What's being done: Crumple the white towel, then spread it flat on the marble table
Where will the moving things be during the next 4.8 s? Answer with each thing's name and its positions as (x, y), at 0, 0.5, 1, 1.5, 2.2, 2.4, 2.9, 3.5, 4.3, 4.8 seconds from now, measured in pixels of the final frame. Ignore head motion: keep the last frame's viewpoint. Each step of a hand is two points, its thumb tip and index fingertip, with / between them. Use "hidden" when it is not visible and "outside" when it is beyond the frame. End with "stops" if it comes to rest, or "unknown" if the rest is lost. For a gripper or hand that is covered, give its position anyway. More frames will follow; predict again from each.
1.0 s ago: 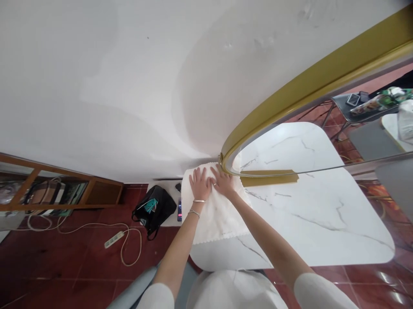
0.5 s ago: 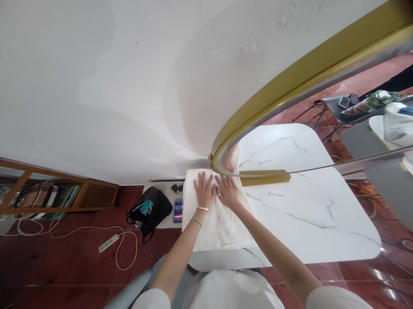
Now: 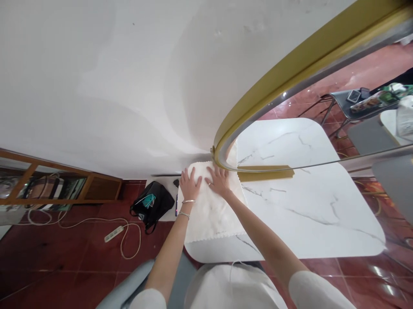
white towel: (210, 204) (216, 233) (220, 235) (242, 229) (249, 226) (226, 228) (252, 224) (284, 223) (288, 219) (331, 230)
left hand: (200, 177)/(193, 168) (196, 214)/(188, 202) (205, 227)/(200, 212) (232, 227)/(234, 213) (241, 226)/(240, 210) (218, 225)/(216, 211) (243, 219)/(242, 204) (273, 215)/(274, 201) (254, 187)/(248, 184) (281, 191)/(273, 200)
right hand: (207, 178)/(208, 167) (203, 212)/(199, 199) (214, 211)/(210, 199) (243, 238)/(243, 222) (251, 233)/(250, 219) (229, 233)/(226, 218) (254, 228)/(252, 213) (290, 219)/(286, 208) (307, 185)/(308, 185) (366, 186)/(366, 199)

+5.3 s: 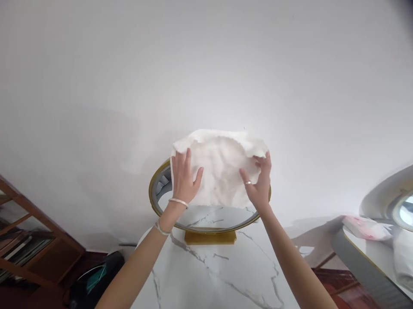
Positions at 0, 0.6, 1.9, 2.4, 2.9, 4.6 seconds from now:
white towel: (219, 168) (212, 175) (238, 193) (237, 186) (231, 218) (202, 188)
left hand: (202, 170)/(187, 148) (197, 153)/(199, 150) (270, 189)/(271, 191) (241, 185)/(247, 183) (221, 219)/(228, 218) (192, 187)/(195, 189)
right hand: (243, 172)/(266, 154) (225, 157)/(224, 148) unknown

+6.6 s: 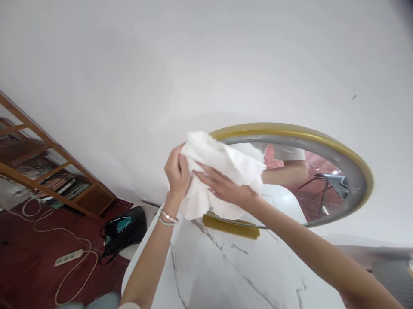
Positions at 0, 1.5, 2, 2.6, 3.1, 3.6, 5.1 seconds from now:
white towel: (216, 170) (234, 184) (275, 157) (276, 167) (247, 168) (233, 210) (258, 273)
left hand: (182, 157)/(186, 147) (230, 164)/(231, 158) (308, 95)/(302, 104) (388, 155)/(368, 158) (233, 130)/(232, 127) (225, 207)/(225, 212) (301, 286)/(297, 292)

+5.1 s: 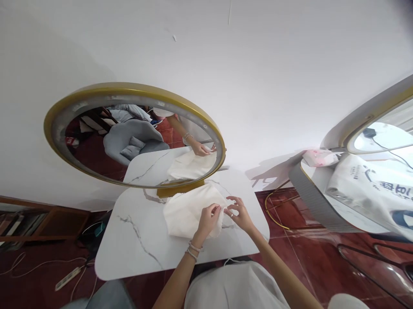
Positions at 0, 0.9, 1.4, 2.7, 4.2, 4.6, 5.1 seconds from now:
white towel: (194, 213) (202, 211) (207, 210) (249, 226) (227, 203) (227, 213) (223, 203)
left hand: (221, 207)/(223, 212) (195, 221)/(195, 211) (200, 220)/(203, 214) (181, 216)/(175, 220) (218, 176)/(215, 172) (220, 190)/(216, 181) (215, 177)/(212, 171)
right hand: (225, 209)/(226, 212) (231, 205)/(229, 206) (236, 199)/(234, 200) (310, 200)/(307, 197) (224, 180)/(223, 171) (225, 196)/(223, 184) (222, 182)/(220, 173)

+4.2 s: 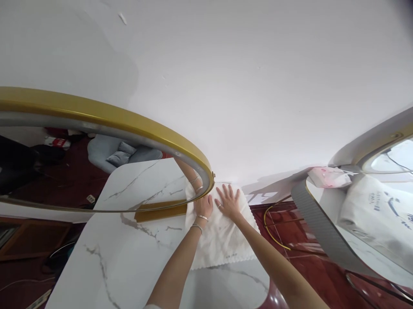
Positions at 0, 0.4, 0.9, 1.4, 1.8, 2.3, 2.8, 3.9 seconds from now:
white towel: (219, 229) (218, 244) (214, 228) (226, 228) (229, 260) (230, 259) (197, 270) (190, 271)
left hand: (210, 194)/(207, 188) (211, 213)/(207, 201) (207, 196)/(203, 187) (217, 202)/(215, 190) (215, 231)/(216, 218) (241, 308)/(238, 276) outside/(197, 283) (163, 230)/(170, 228)
right hand: (217, 199)/(217, 187) (217, 220)/(215, 205) (214, 202)/(213, 190) (230, 214)/(229, 201) (237, 252)/(234, 234) (241, 252)/(242, 234) (205, 260)/(203, 242) (215, 226)/(215, 224)

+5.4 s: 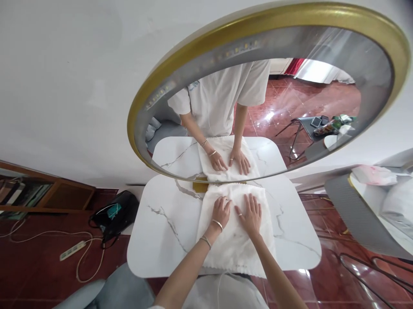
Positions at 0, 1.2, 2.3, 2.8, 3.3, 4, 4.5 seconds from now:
white towel: (235, 228) (187, 239) (168, 215) (163, 239) (205, 238) (168, 238) (173, 223)
left hand: (228, 206)/(233, 198) (185, 263)/(180, 248) (164, 181)/(165, 174) (146, 250)/(143, 235) (191, 240)/(193, 225) (151, 240)/(154, 227) (174, 196)/(175, 185)
right hand: (237, 207)/(246, 194) (193, 230)/(194, 213) (169, 184)/(169, 173) (153, 218)/(150, 212) (211, 220)/(210, 209) unknown

